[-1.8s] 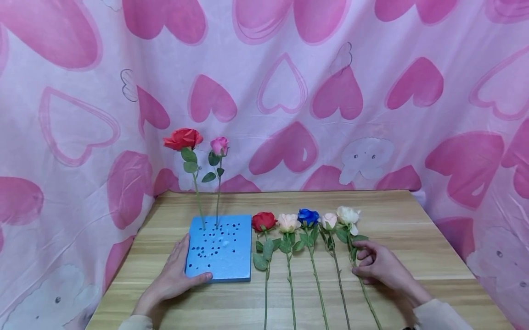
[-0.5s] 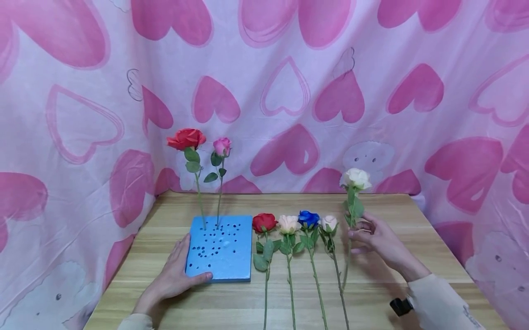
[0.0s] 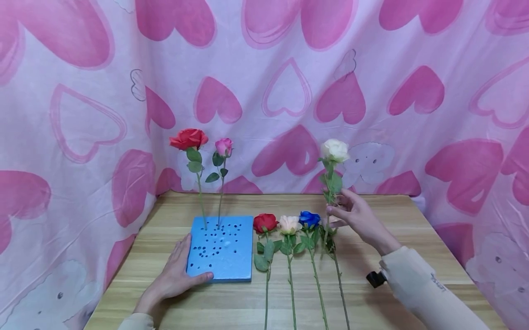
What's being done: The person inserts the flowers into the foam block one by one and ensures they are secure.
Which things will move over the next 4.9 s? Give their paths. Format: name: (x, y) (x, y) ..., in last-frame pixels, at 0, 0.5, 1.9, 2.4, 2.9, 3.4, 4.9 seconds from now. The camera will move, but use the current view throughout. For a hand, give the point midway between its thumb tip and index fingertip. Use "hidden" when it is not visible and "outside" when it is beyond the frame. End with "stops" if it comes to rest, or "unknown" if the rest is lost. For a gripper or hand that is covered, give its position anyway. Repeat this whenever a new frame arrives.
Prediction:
white rose: (331, 182) (304, 165) (251, 167) (246, 171) (242, 170) (241, 170) (232, 172)
right hand: (328, 200) (299, 183) (245, 182) (240, 185) (237, 187) (235, 193) (252, 187)

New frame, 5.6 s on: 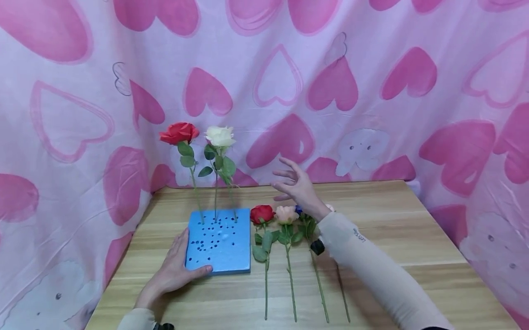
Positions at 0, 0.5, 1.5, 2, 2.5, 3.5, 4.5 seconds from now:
pale pink rose with dark stem: (334, 248) (334, 248) (334, 248) (334, 248) (334, 248) (329, 247) (335, 234)
right hand: (277, 170) (312, 167) (336, 194) (335, 217) (336, 234) (329, 247) (336, 233)

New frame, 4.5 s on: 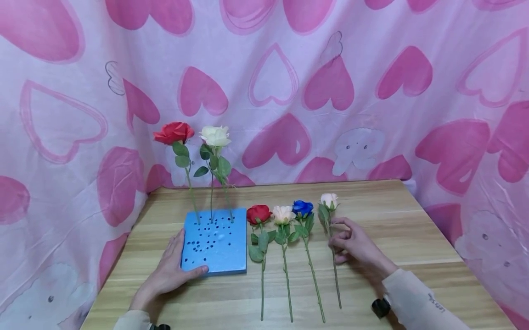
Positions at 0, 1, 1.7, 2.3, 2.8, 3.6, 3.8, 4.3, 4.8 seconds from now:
pale pink rose with dark stem: (331, 234) (326, 182) (292, 168) (256, 166) (231, 167) (198, 180) (197, 179) (195, 181) (193, 183)
right hand: (333, 233) (327, 194) (290, 181) (252, 179) (227, 183) (194, 194) (193, 192) (192, 194) (193, 197)

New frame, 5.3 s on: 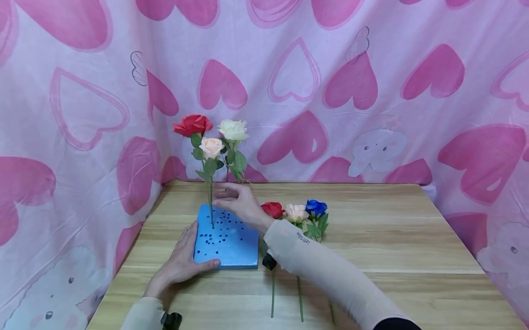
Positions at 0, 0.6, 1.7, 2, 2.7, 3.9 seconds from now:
right hand: (212, 194) (236, 192) (317, 179) (324, 189) (323, 231) (321, 251)

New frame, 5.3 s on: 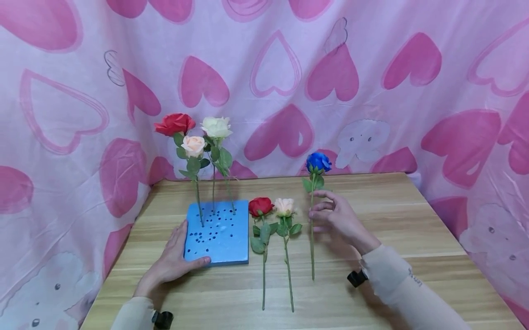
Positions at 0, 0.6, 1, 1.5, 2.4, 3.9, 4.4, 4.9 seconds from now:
blue rose: (312, 198) (311, 170) (300, 155) (277, 151) (233, 156) (211, 170) (213, 170) (217, 170)
right hand: (313, 205) (309, 176) (298, 165) (273, 162) (228, 172) (208, 182) (210, 184) (217, 182)

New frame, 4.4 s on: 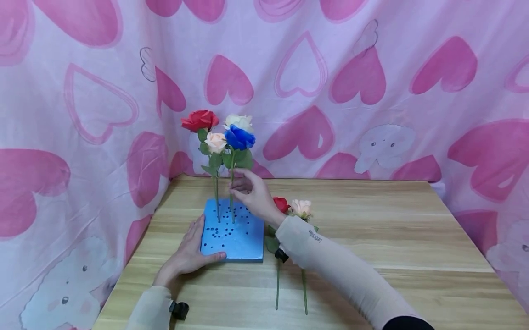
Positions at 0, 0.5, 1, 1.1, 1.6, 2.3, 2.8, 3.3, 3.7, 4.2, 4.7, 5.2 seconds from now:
peach rose with green stem: (302, 241) (302, 241) (302, 241) (302, 241) (302, 241) (302, 241) (302, 241) (304, 241) (306, 241) (307, 238) (311, 219) (321, 189)
right hand: (230, 181) (238, 179) (250, 179) (257, 178) (283, 177) (300, 211) (300, 233) (301, 241) (302, 243) (303, 238) (311, 223) (319, 194)

